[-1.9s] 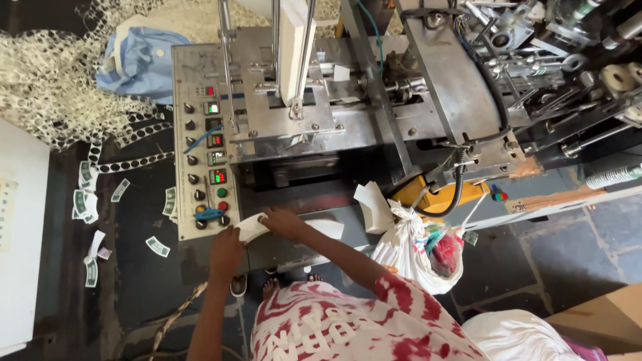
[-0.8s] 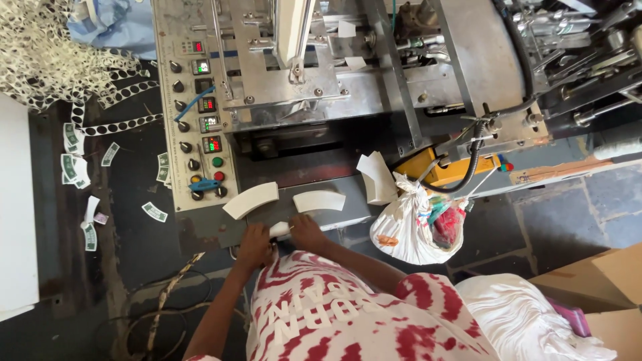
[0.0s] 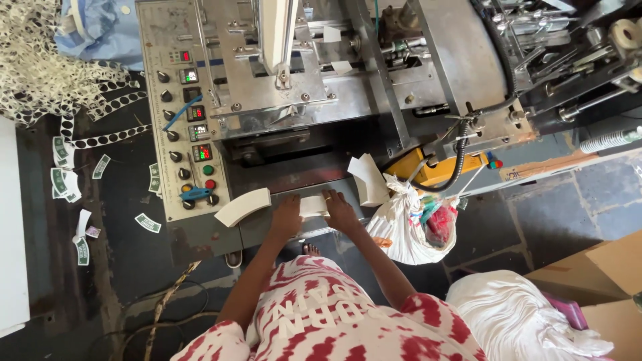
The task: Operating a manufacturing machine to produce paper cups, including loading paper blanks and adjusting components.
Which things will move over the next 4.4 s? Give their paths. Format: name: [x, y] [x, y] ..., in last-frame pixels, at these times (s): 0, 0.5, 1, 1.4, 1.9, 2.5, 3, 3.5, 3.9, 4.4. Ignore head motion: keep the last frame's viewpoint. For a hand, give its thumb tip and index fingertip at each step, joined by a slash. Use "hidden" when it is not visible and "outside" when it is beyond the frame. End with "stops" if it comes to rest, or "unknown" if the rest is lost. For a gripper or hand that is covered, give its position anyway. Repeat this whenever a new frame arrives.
stack of curved white paper cup blanks: [313, 206] [326, 232] [318, 209] [304, 211] [318, 229] [317, 187] [320, 211] stops
left hand: [302, 218]/[300, 198] [306, 229]/[314, 210] [307, 216]/[302, 195] [294, 176]/[327, 189] [320, 206]/[324, 194] [361, 236]/[337, 217] [303, 222]/[303, 202] [302, 216]/[296, 196] [307, 225]/[304, 208] [304, 225]/[302, 211]
right hand: [326, 215]/[322, 191] [330, 235]/[337, 223] [325, 217]/[331, 198] [298, 228]/[304, 211] [313, 215]/[318, 203] [327, 194]/[330, 195] [327, 218]/[330, 202] [331, 211]/[338, 189] [320, 219]/[319, 197] [324, 214]/[324, 196]

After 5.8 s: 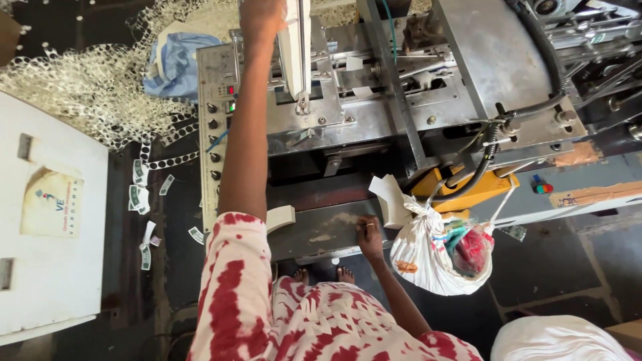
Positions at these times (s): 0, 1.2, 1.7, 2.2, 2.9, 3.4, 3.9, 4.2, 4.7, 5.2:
stack of curved white paper cup blanks: hidden [259, 221] [265, 222] [304, 246] [318, 222] [325, 221] stops
right hand: [359, 225]/[361, 218] [278, 221]/[267, 213] [288, 224]/[278, 216] [324, 255]/[317, 238] [329, 218]/[335, 213] [332, 223]/[351, 206] [337, 228]/[350, 214] stops

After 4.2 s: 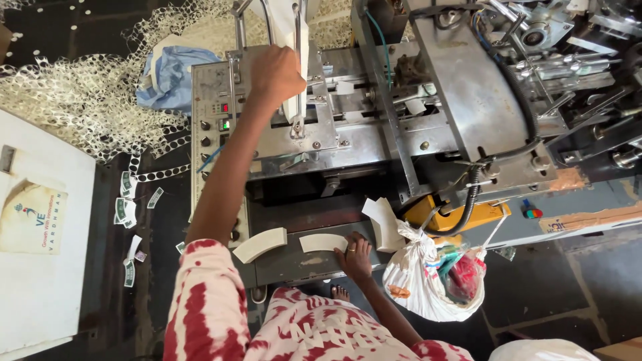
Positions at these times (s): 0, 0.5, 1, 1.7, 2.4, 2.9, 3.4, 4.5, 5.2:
thin bundle of white paper blanks: hidden hidden hidden hidden hidden hidden [261, 251] [291, 277] [295, 275]
left hand: [285, 80]/[284, 81] [296, 64]/[284, 70] [273, 25]/[261, 15] [273, 60]/[261, 46] [264, 73]/[259, 74] [289, 130]/[290, 128] [269, 172]/[272, 167] [282, 291]/[280, 270] [281, 285]/[282, 269]
right hand: [336, 249]/[348, 236] [337, 247]/[348, 235] [339, 249]/[349, 238] [339, 253]/[349, 241] [339, 249]/[348, 239] [309, 245]/[310, 241] [279, 248]/[277, 239] [308, 284]/[303, 265] [307, 282]/[305, 268]

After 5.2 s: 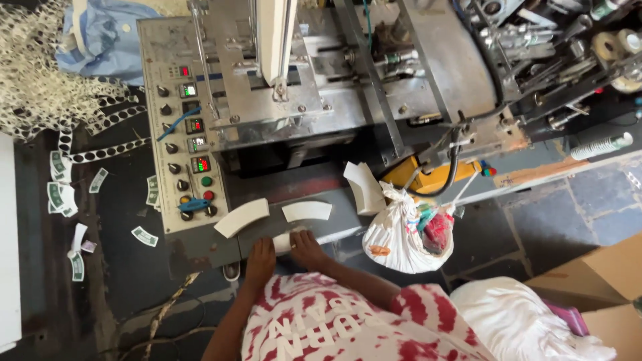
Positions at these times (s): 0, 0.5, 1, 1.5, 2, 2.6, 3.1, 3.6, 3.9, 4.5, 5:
thin bundle of white paper blanks: [283, 242] [303, 217] hidden hidden hidden hidden hidden hidden hidden hidden hidden
thin bundle of white paper blanks: hidden hidden hidden [245, 213] [283, 241] [284, 239] [287, 240] hidden hidden hidden hidden
thin bundle of white paper blanks: hidden hidden hidden hidden hidden hidden hidden hidden hidden [241, 215] [282, 247]
left hand: [269, 253]/[268, 237] [289, 228]/[288, 215] [286, 213]/[276, 199] [236, 229]/[230, 214] [272, 256]/[266, 237] [270, 256]/[269, 242] [273, 256]/[274, 242] [303, 205]/[297, 190] [295, 210]/[288, 189] [237, 232]/[229, 218] [274, 263]/[271, 242]
right hand: [295, 247]/[293, 233] [313, 214]/[313, 211] [310, 213]/[312, 202] [264, 214]/[254, 205] [303, 249]/[295, 232] [302, 250]/[295, 228] [305, 247]/[300, 236] [324, 204]/[330, 196] [313, 208]/[325, 193] [261, 216]/[252, 209] [300, 253]/[293, 233]

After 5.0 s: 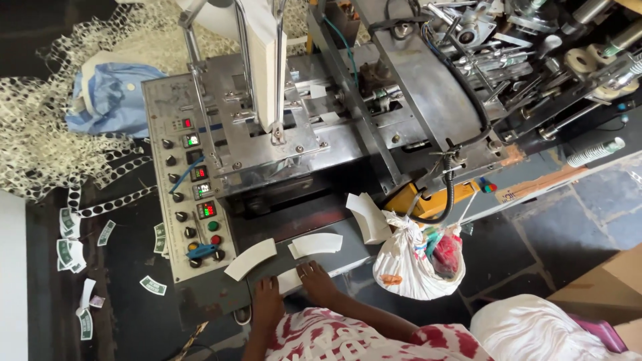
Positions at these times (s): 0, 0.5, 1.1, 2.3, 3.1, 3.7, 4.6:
left hand: [281, 297]/[277, 276] [278, 289]/[279, 276] [311, 240]/[302, 231] [276, 293]/[269, 273] [300, 249]/[292, 233] [306, 253]/[301, 224] [242, 268]/[235, 255]
right hand: [307, 286]/[299, 265] [306, 278]/[298, 266] [322, 238]/[324, 230] [300, 281]/[293, 261] [321, 235]/[325, 229] [320, 253]/[320, 224] [264, 255]/[256, 247]

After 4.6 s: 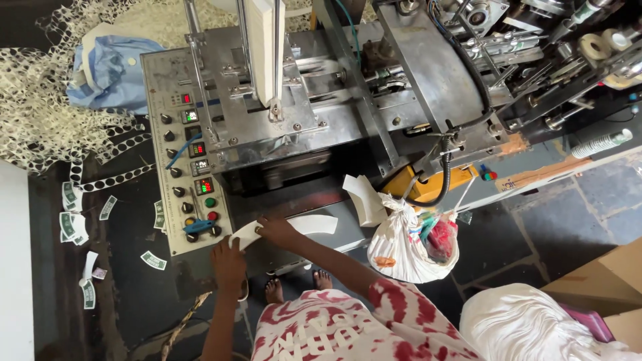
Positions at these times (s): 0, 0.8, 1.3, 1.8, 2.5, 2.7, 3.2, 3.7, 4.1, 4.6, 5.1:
stack of curved white paper cup blanks: [314, 224] [314, 224] [314, 224] [314, 224] [317, 233] [332, 251] [319, 234] [301, 267] [329, 228] [318, 210] [326, 235]
thin bundle of white paper blanks: [246, 234] [281, 256] [286, 255] [297, 242] hidden hidden hidden hidden hidden hidden hidden
left hand: [241, 249]/[235, 237] [274, 271]/[269, 251] [273, 271]/[272, 249] [282, 260]/[281, 245] [311, 229]/[293, 218] [325, 241]/[312, 228] [307, 248]/[301, 224] [287, 215]/[317, 215] [335, 230]/[317, 212] [342, 256]/[343, 234] [317, 246]/[312, 227]
right hand: [264, 237]/[256, 229] [300, 263]/[292, 243] [302, 260]/[296, 241] [309, 251]/[306, 236] [328, 238]/[337, 230] [341, 254]/[347, 246] [331, 243]/[336, 216] [328, 272]/[326, 252] [331, 236]/[338, 232] [334, 229]/[340, 218] [334, 244]/[335, 221]

